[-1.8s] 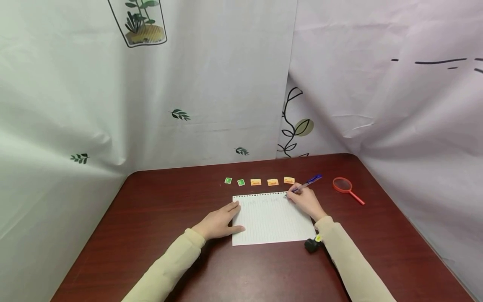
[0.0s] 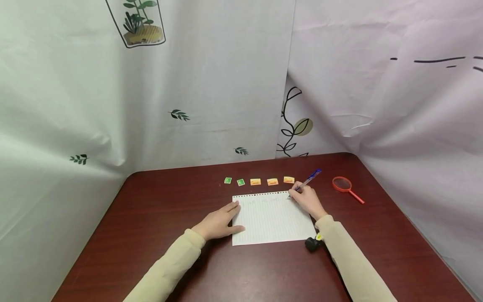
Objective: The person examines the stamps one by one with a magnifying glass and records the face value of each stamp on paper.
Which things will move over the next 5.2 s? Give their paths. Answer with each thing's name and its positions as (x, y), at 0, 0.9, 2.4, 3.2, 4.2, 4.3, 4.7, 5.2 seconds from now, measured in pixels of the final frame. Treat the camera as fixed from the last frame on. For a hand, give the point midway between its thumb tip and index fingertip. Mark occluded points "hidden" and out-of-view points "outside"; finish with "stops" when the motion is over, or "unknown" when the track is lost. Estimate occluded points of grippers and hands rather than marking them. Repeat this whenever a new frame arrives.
blue ballpoint pen: (306, 183) (306, 183) (309, 182) (309, 182) (313, 182) (314, 181) (315, 183) (317, 188)
right hand: (289, 194) (289, 193) (292, 194) (292, 194) (295, 191) (295, 190) (293, 187) (298, 186)

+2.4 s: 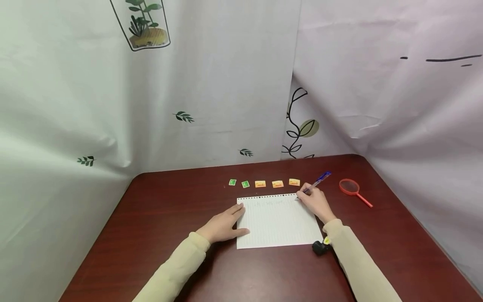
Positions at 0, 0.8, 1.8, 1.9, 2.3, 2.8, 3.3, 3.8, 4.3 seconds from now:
blue ballpoint pen: (315, 185) (315, 185) (319, 185) (320, 184) (321, 186) (324, 191) (330, 204) (332, 205) (331, 208)
right hand: (297, 197) (298, 197) (301, 193) (301, 192) (299, 189) (303, 188) (315, 196) (322, 196) (321, 197)

